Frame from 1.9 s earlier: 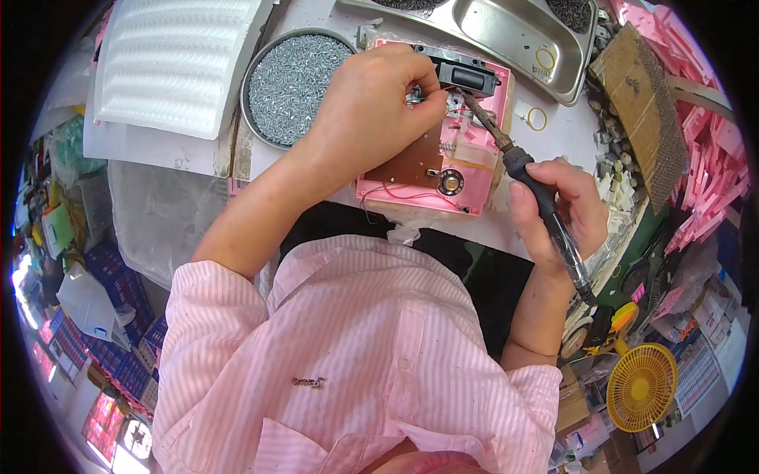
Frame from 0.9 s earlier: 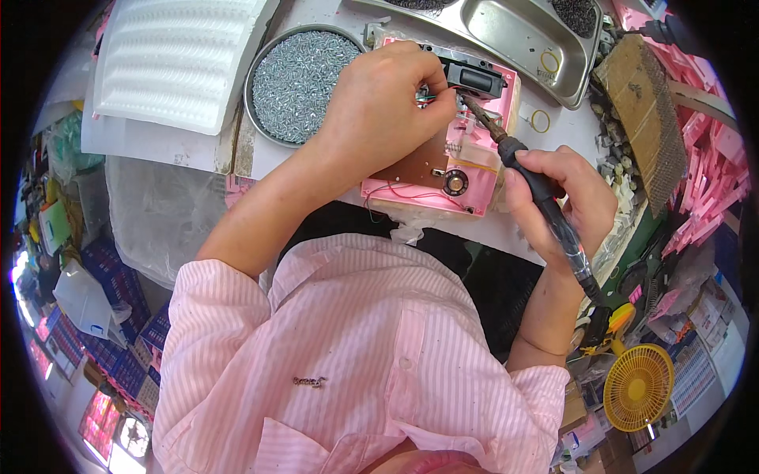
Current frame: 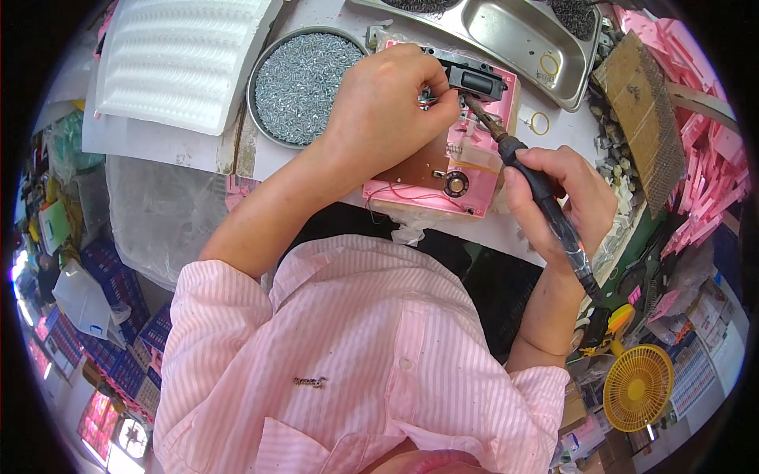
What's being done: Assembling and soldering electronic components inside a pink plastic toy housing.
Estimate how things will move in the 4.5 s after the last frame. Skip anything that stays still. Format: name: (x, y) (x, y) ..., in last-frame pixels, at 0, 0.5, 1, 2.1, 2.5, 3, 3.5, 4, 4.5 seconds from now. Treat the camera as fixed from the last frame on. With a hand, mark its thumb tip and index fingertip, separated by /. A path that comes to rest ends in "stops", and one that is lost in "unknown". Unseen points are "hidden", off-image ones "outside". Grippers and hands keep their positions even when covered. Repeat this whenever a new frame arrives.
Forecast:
black soldering iron: (536, 185) (593, 244) (603, 253) (540, 261) (536, 256) (550, 269) (539, 263) (543, 259) (542, 257)
left hand: (446, 95)/(433, 88) (448, 95)/(433, 88) (446, 98)/(438, 83) (457, 178)/(459, 171) (460, 179)/(458, 173) (444, 182)/(455, 175) (444, 191)/(452, 183) stops
right hand: (511, 169)/(528, 153) (573, 236)/(604, 228) (588, 246)/(611, 237) (518, 259)/(534, 247) (515, 255)/(531, 242) (530, 266)/(548, 254) (517, 262)/(533, 248) (521, 256)/(537, 241) (521, 253)/(536, 240)

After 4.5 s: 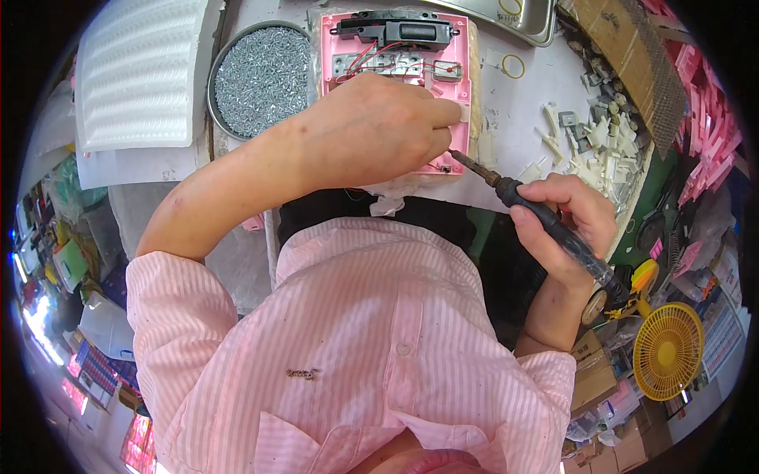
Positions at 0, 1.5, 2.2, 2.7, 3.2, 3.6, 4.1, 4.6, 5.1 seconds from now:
black soldering iron: (537, 211) (532, 212) (664, 339) (675, 250) stops
left hand: (418, 151)/(422, 140) (419, 147)/(429, 136) (409, 139)/(425, 134) (404, 144)/(415, 136) (413, 135)/(426, 115) (407, 142)/(418, 115) (383, 92)/(397, 74) (413, 80)/(434, 62) (393, 85)/(401, 67)
right hand: (512, 209)/(526, 192) (507, 209)/(522, 195) (673, 322)/(674, 321) (663, 285)/(659, 266) (606, 221)/(615, 193) (437, 170)/(446, 130) (460, 117)/(466, 104) (468, 79)/(484, 80) (461, 72)/(479, 71)

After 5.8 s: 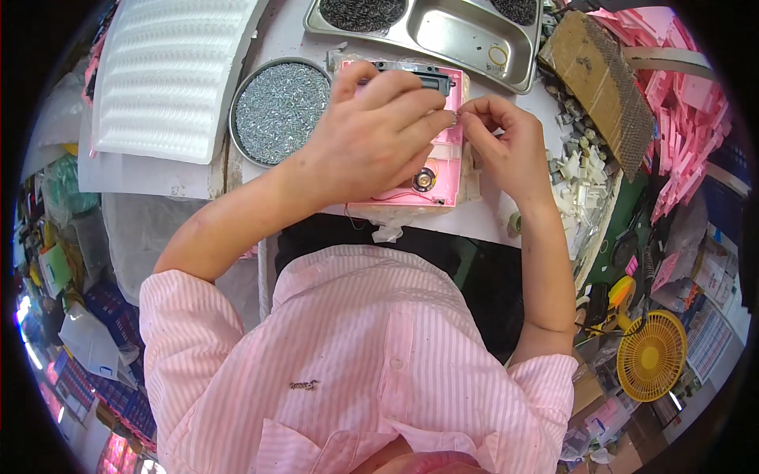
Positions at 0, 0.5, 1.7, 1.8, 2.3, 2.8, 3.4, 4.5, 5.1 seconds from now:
pink plastic back cover: hidden hidden (723, 142) (726, 171) (414, 72) (427, 121) (404, 132) stops
gray electric screwdriver: hidden hidden hidden hidden hidden hidden hidden (631, 19) (608, 285)
left hand: (424, 143)/(447, 116) (404, 152)/(424, 127) (365, 184)/(421, 136) (372, 177)/(429, 131) (392, 139)/(414, 86) (391, 167)/(366, 81) (359, 182)/(342, 125) (303, 99)/(293, 99) (409, 212)/(392, 199)
right hand: (465, 121)/(464, 119) (443, 123)/(452, 119) (723, 154)/(723, 158) (723, 199)/(725, 190) (486, 168)/(535, 93) (460, 176)/(485, 128) (444, 183)/(448, 125) (571, 8)/outside (546, 300)/(554, 186)

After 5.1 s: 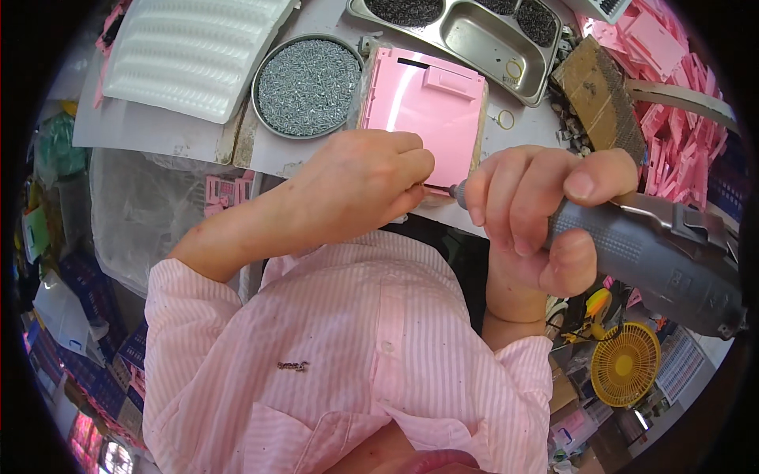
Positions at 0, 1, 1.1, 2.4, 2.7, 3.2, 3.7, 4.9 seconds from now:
gray electric screwdriver: (617, 243) (603, 245) (602, 246) (618, 215) (630, 197) (599, 157) (622, 180) (641, 82)
left hand: (421, 194)/(408, 180) (425, 176)/(399, 167) (432, 180)/(407, 170) (323, 92)/(318, 83) (353, 91)/(339, 88) (420, 163)/(419, 151) (438, 160)/(444, 148) (334, 85)/(317, 85)
right hand: (573, 252)/(581, 164) (550, 227)/(561, 186) (546, 224)/(558, 186) (604, 228)/(600, 169) (583, 160)/(594, 127) (530, 121)/(539, 108) (588, 204)/(583, 137) (588, 48)/(585, 23)

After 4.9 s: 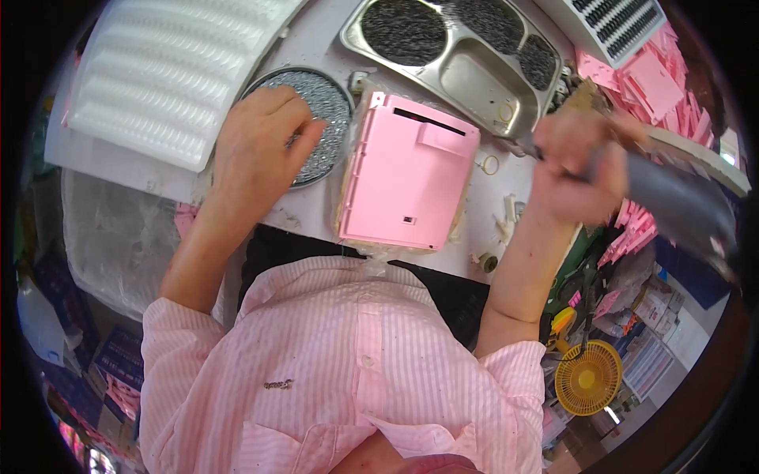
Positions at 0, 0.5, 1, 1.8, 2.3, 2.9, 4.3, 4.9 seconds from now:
pink plastic back cover: (410, 172) (410, 172) (410, 172) (410, 172) (410, 172) (410, 172) (427, 178) hidden
gray electric screwdriver: (646, 190) (580, 222) (596, 114) (597, 173) (538, 153) (576, 229) (672, 251) (721, 141)
left hand: (326, 130)/(308, 129) (372, 187)/(367, 173) (324, 143)/(317, 132) (357, 159)/(357, 143) (325, 144)/(321, 136) (348, 179)/(342, 168) (461, 158)/(466, 125) (129, 58)/(117, 40)
right hand: (609, 153)/(613, 120) (517, 253)/(509, 156) (498, 63)/(501, 31) (520, 169)/(505, 71) (391, 140)/(415, 110) (475, 261)/(457, 161) (657, 307)/(681, 203) outside

